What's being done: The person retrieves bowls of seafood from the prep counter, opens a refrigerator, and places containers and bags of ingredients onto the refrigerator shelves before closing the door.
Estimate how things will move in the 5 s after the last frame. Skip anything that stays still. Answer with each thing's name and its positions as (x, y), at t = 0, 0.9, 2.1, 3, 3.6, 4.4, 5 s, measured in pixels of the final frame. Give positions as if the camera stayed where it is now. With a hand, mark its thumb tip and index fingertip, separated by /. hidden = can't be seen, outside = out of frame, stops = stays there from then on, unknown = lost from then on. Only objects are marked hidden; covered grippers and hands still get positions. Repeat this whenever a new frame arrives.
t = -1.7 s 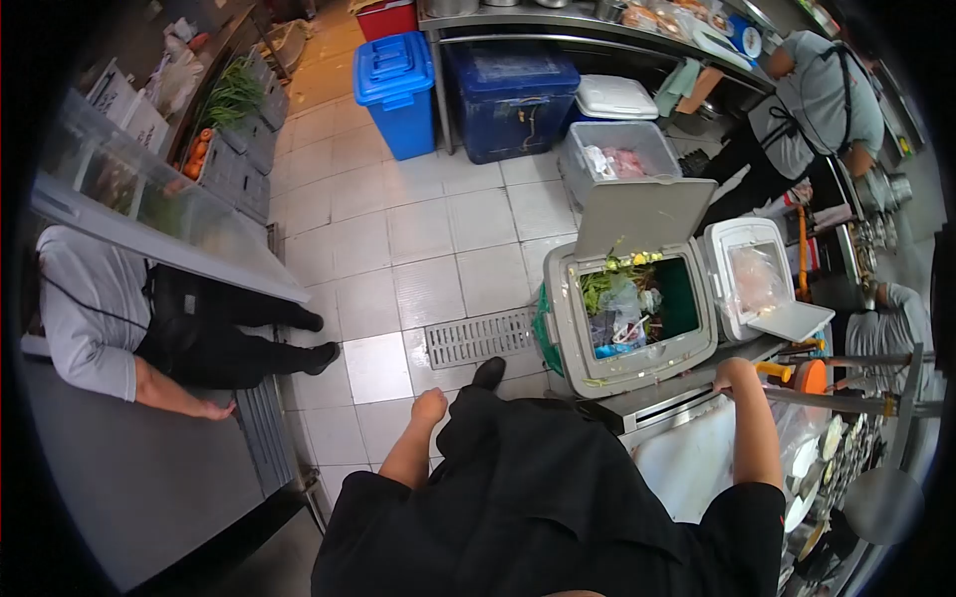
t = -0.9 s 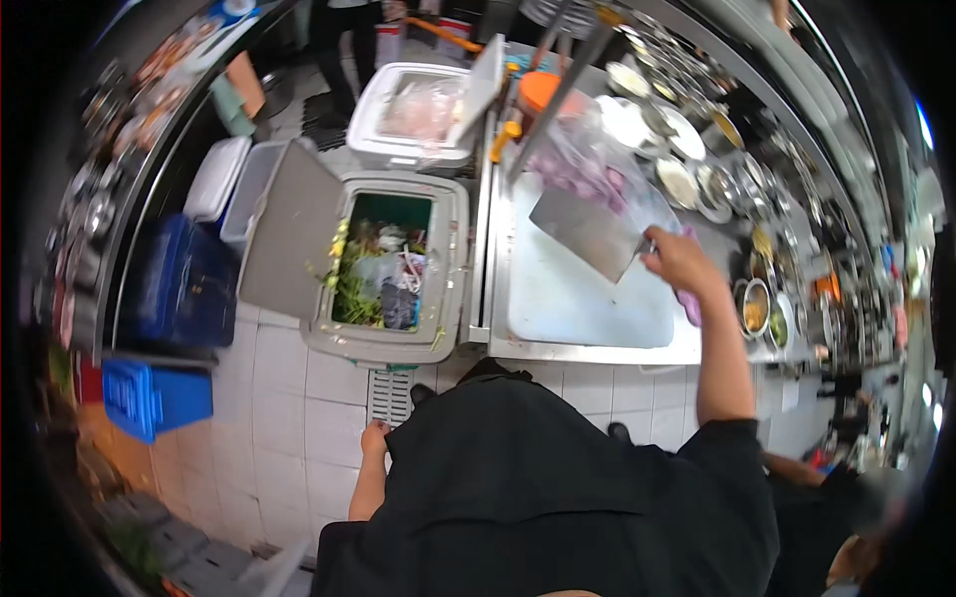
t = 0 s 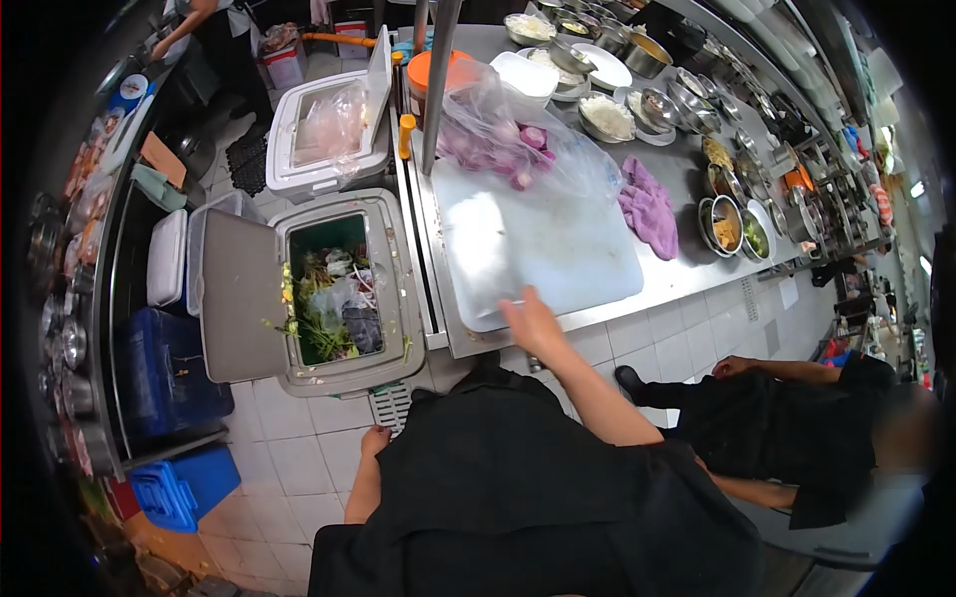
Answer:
steel cleaver: (482, 251) (448, 221) hidden hidden hidden hidden hidden
empty steel mixing bowl: hidden hidden (71, 342) (71, 342) (71, 342) (72, 334) (71, 322)
left hand: (390, 424)/(384, 427) (367, 428)/(368, 431) (267, 499)/(270, 501) (228, 506)/(232, 507) (181, 464)/(186, 466) (164, 448)/(170, 449) (170, 446)/(176, 448)
right hand: (505, 302)/(522, 299) (476, 248)/(481, 232) (174, 369)/(172, 351) (98, 360)/(99, 359) (147, 315)/(152, 309) (71, 340)/(68, 332) (67, 307)/(64, 305)

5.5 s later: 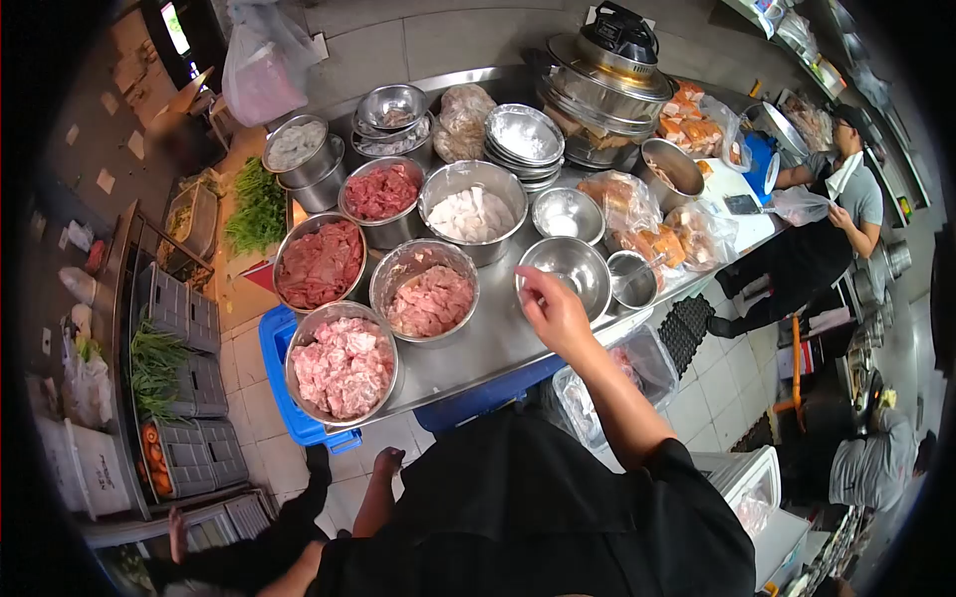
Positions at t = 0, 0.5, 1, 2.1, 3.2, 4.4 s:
left hand: (406, 446)/(401, 456) (402, 481)/(400, 485) (493, 571)/(498, 572) outside unknown
right hand: (532, 289)/(526, 264) (435, 407)/(419, 396) (412, 529)/(396, 529) outside outside unknown

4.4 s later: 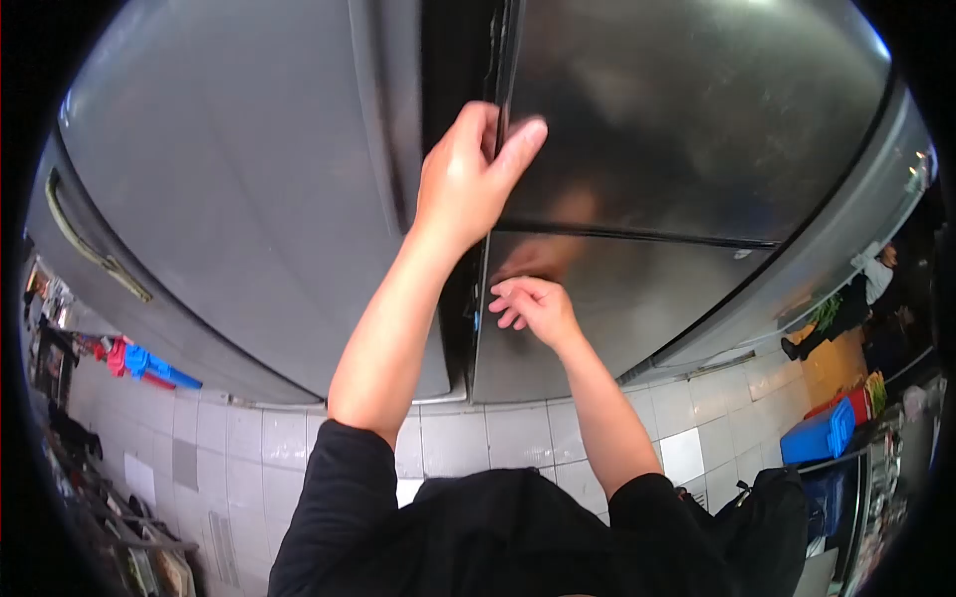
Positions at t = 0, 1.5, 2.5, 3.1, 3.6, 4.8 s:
steel freezer door with white lining: (680, 119) (884, 295) (854, 290) (865, 284) (870, 293) hidden
bag of pink frozen meat: hidden (714, 30) (692, 28) (701, 37) (707, 38) hidden
left hand: (542, 132)/(500, 139) (720, 27)/outside (746, 77)/(732, 53) (720, 45)/(700, 1) (725, 39)/(711, 3) unknown
right hand: (508, 287)/(497, 287) (832, 415)/(844, 405) (824, 437)/(837, 414) (834, 418)/(842, 402) (832, 422)/(841, 403) unknown

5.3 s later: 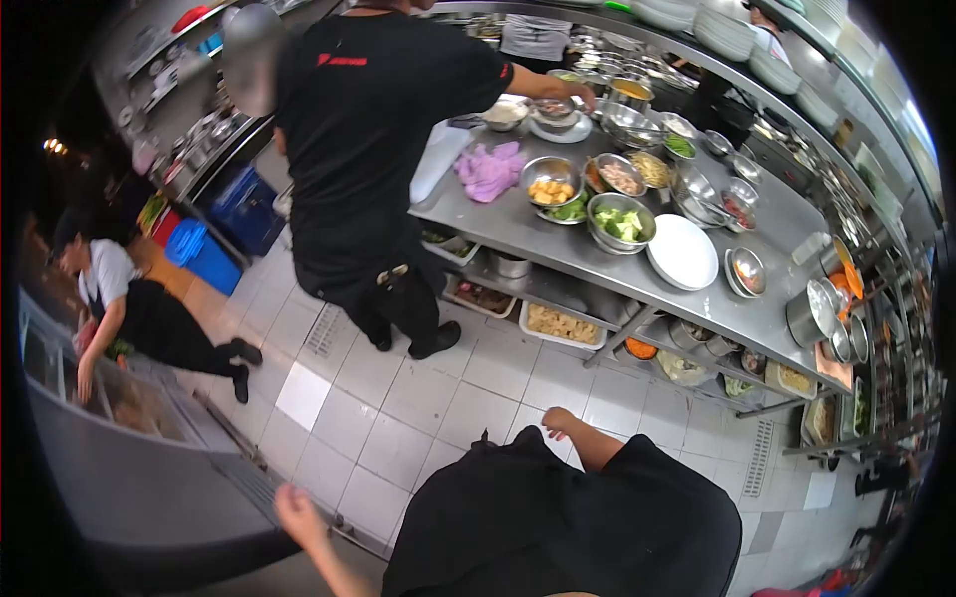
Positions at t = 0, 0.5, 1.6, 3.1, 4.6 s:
left hand: (298, 490)/(284, 482) (395, 443)/(389, 445) (488, 411)/(480, 413) (374, 491)/(375, 500) (218, 363)/(218, 365)
right hand: (541, 420)/(543, 422) (581, 421)/(580, 426) (641, 449)/(639, 452) (445, 342)/(449, 347) (293, 400)/(299, 405)

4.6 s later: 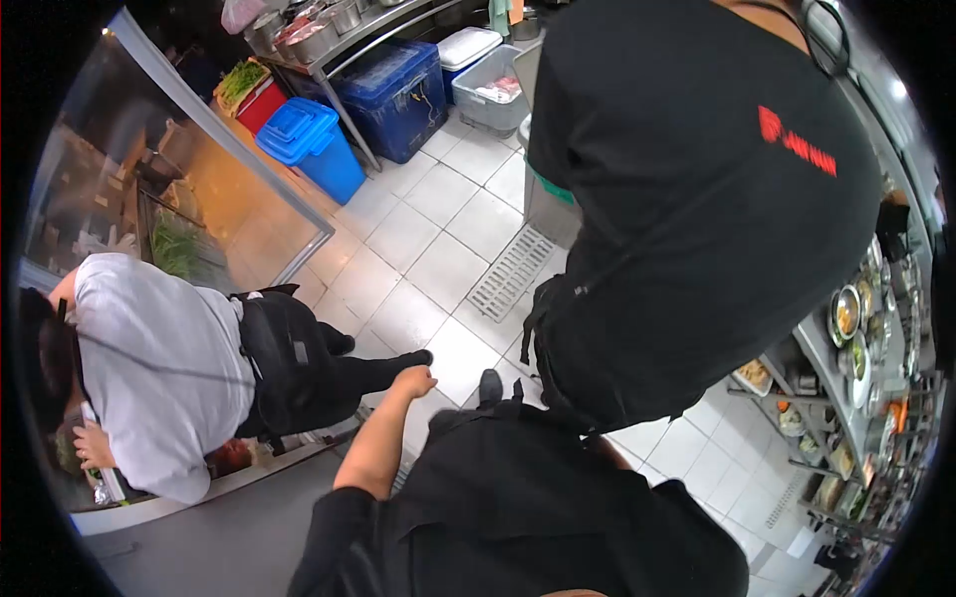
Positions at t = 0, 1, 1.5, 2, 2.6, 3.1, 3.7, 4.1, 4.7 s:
left hand: (437, 379)/(429, 377) (514, 356)/(509, 355) (491, 319)/(482, 315) (524, 228)/(519, 226) (416, 191)/(406, 199) (405, 96)/(400, 102) (428, 61)/(421, 66) (459, 59)/(466, 62) (519, 11)/(516, 17)
right hand: (581, 446)/(582, 449) (599, 478)/(600, 480) (588, 440)/(590, 438) (696, 264)/(687, 262) (578, 135)/(578, 136) (555, 38)/(564, 32) outside outside outside

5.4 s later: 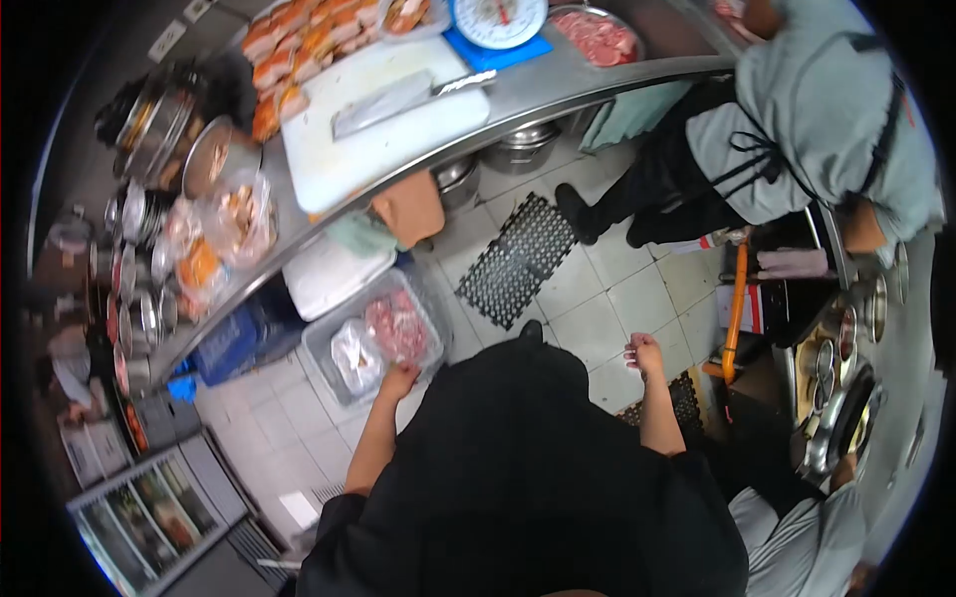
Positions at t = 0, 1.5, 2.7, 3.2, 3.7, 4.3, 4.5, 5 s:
orange towel: (409, 207) (409, 207) hidden (427, 220) (427, 207) (431, 237) (433, 237) (449, 230)
left hand: (419, 363)/(416, 369) (377, 386)/(382, 394) (401, 363)/(396, 365) (371, 267)/(369, 278) (378, 351)/(378, 357) (425, 424)/(427, 426) (417, 411)/(420, 413) (410, 436)/(409, 438)
right hand: (633, 334)/(630, 333) (494, 231)/(491, 227) (420, 192)/(419, 183) (437, 185)/(438, 185) (422, 193)/(438, 181) (445, 253)/(446, 248) (461, 262)/(463, 255) (471, 227)/(471, 227)

